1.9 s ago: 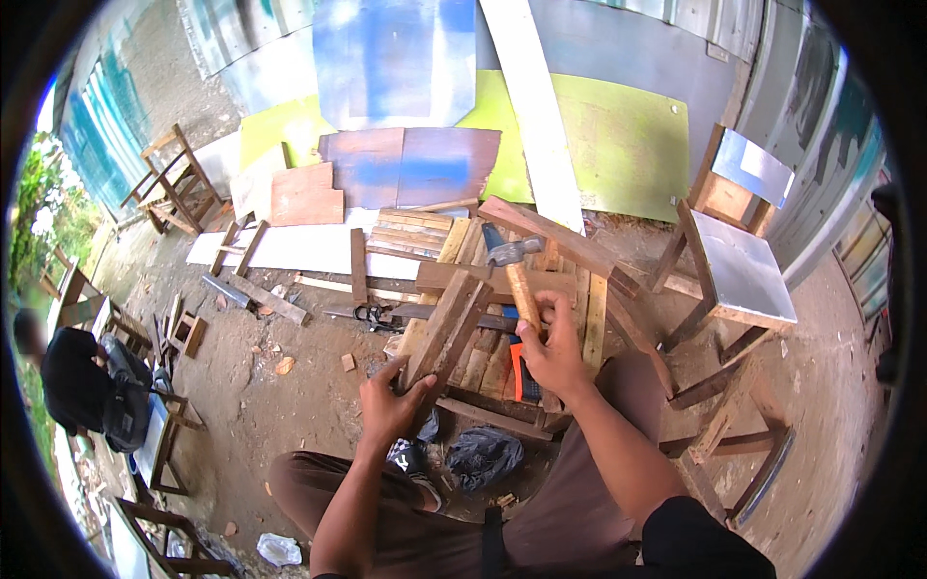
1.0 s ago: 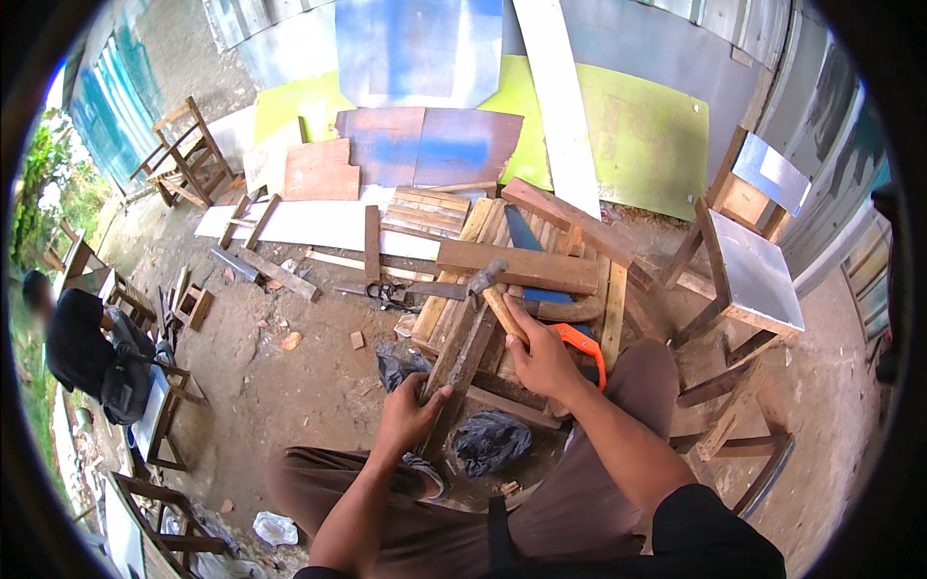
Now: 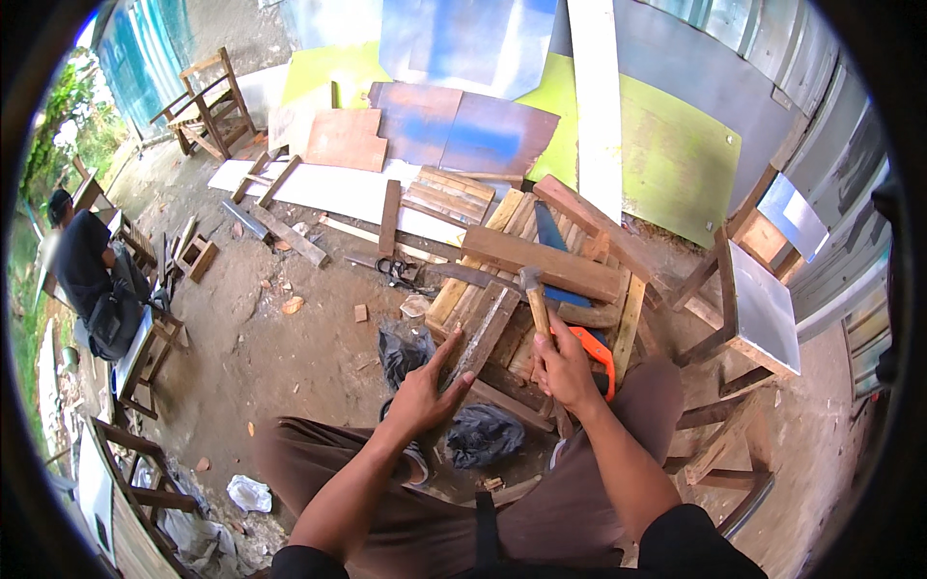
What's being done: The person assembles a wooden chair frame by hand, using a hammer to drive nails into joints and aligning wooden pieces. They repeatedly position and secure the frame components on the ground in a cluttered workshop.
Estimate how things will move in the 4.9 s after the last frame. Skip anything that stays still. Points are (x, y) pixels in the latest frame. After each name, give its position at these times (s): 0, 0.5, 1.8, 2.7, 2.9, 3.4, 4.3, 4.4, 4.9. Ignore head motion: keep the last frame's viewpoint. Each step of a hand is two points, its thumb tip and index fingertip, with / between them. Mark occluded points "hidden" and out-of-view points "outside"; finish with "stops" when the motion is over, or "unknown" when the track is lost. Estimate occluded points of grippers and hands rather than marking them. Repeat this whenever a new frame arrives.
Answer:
claw hammer with wooden handle: (542, 321) (542, 324) (517, 318) (515, 358) (524, 348) (590, 300) (526, 330) (527, 331) (540, 324)
wooden block with white paint stripe: (472, 345) (475, 341) (467, 343) (454, 362) (456, 359) (446, 345) (432, 310) (430, 311) (422, 291)
left hand: (472, 375)/(453, 328) (470, 374)/(455, 331) (473, 369)/(454, 324) (459, 392)/(443, 342) (460, 383)/(443, 340) (424, 341)/(447, 358) (414, 334)/(461, 334) (414, 334)/(461, 333) (409, 307)/(410, 301)
right hand: (537, 333)/(537, 300) (540, 337)/(543, 303) (521, 319)/(519, 286) (520, 369)/(500, 332) (527, 350)/(512, 316) (607, 293)/(584, 268) (522, 348)/(525, 316) (522, 347)/(525, 315) (538, 341)/(529, 320)

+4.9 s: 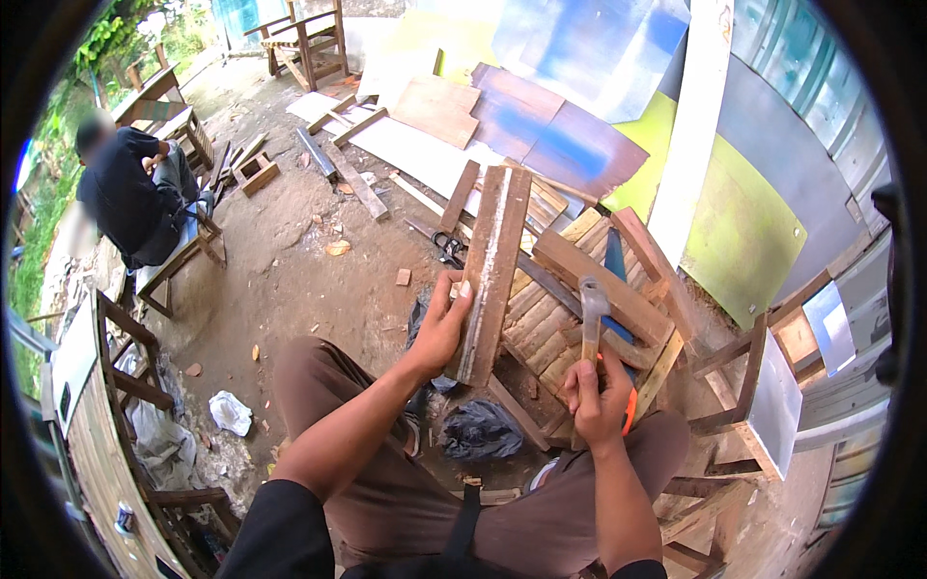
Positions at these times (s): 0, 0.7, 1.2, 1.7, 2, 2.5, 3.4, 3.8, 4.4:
claw hammer with wooden handle: (589, 345) (614, 342) (555, 380) (561, 371) (575, 370) (533, 374) (547, 375) (577, 416) (582, 426)
wooden block with white paint stripe: (488, 275) (498, 336) (498, 331) (503, 334) (507, 334) (498, 327) (494, 333) (502, 332) (507, 330)
left hand: (471, 286)/(472, 281) (489, 347)/(485, 348) (502, 338)/(491, 340) (494, 332)/(492, 343) (495, 329)/(490, 342) (492, 331)/(494, 347) (483, 338)/(498, 361) (490, 328)/(508, 354) (496, 324)/(509, 343)
right hand: (584, 360)/(579, 337) (619, 343)/(605, 320) (559, 393)/(561, 353) (558, 386)/(559, 351) (563, 388)/(562, 353) (542, 386)/(542, 352) (550, 386)/(548, 354) (581, 424)/(578, 396) (581, 434)/(584, 405)

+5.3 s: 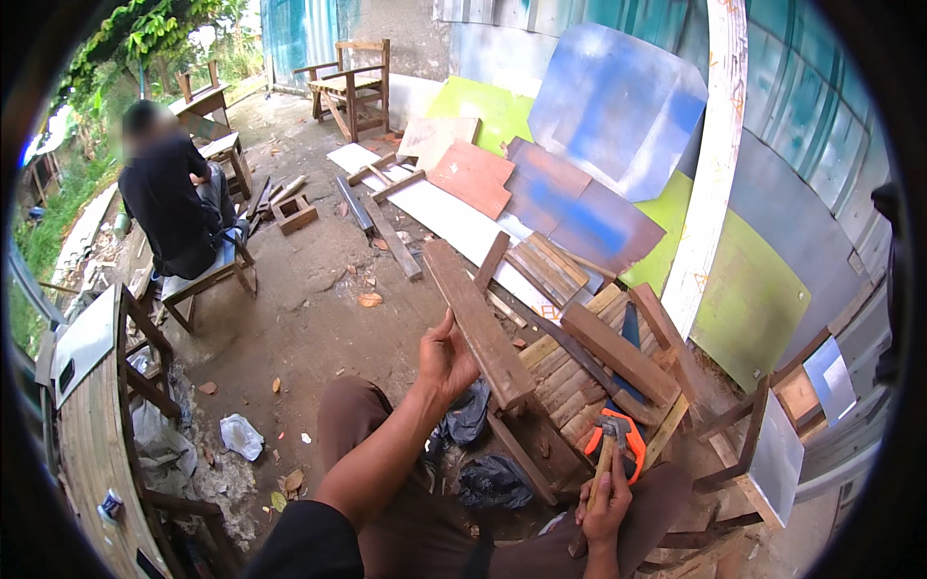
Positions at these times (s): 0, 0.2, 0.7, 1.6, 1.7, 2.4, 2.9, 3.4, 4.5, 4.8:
claw hammer with wooden handle: (603, 470) (597, 470) (599, 463) (607, 465) (608, 464) (619, 446) (582, 395) stops
wooden block with white paint stripe: (479, 324) (475, 328) (484, 335) (482, 348) (483, 348) (496, 335) (495, 339) (512, 349) (630, 437) (694, 464)
left hand: (442, 306)/(480, 303) (435, 301)/(491, 299) (461, 302)/(505, 307) (464, 313)/(502, 329) (452, 308)/(499, 326) (461, 297)/(505, 315) (500, 307)/(502, 320) (520, 324)/(515, 336) (597, 431)/(597, 424) (653, 476)/(654, 453)
right hand: (607, 472)/(613, 445) (600, 470)/(604, 446) (600, 472)/(607, 446) (611, 470)/(619, 443) (611, 468)/(622, 442) (621, 453)/(633, 423) (581, 410)/(603, 372) (584, 403)/(592, 385) (686, 411)/(675, 397) (750, 462)/(731, 442)

